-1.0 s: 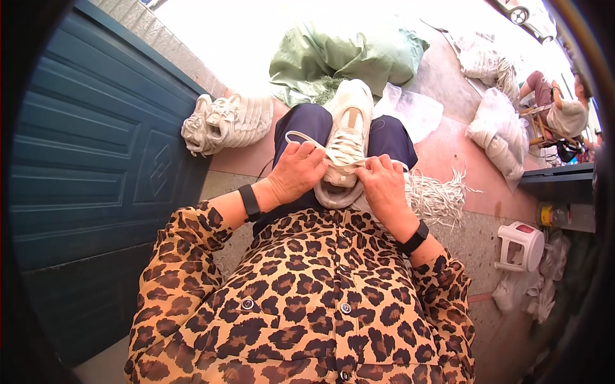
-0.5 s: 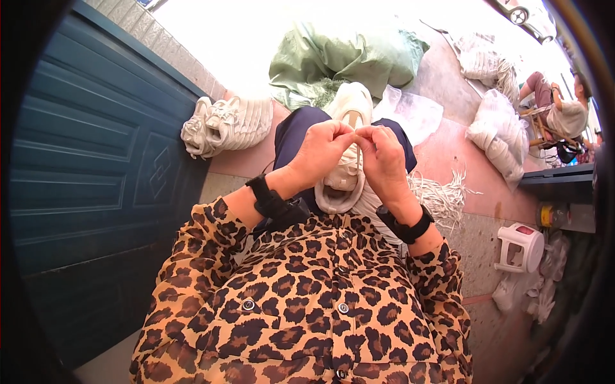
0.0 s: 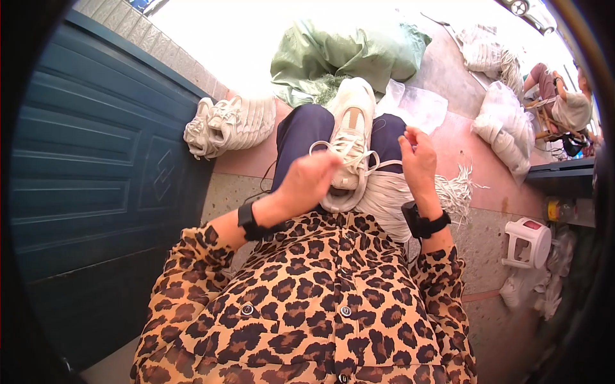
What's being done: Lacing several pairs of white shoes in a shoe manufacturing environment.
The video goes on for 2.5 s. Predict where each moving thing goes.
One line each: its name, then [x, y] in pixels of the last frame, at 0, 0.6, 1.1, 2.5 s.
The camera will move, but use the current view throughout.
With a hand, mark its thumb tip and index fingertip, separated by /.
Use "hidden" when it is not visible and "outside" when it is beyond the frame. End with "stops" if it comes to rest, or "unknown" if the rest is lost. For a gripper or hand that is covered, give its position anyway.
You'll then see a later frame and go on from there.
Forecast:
white sneaker upper: [350, 139] [350, 121] [318, 116] hidden
white unlaced sneaker upper: hidden hidden [356, 124] [340, 136]
white shoelace: [352, 156] [342, 103] [291, 100] hidden
left hand: [336, 170]/[338, 162] [332, 167]/[335, 153] [293, 153]/[293, 138] [293, 126]/[296, 121]
right hand: [399, 138]/[403, 129] [352, 168]/[353, 164] [343, 161]/[371, 143] [350, 180]/[371, 152]

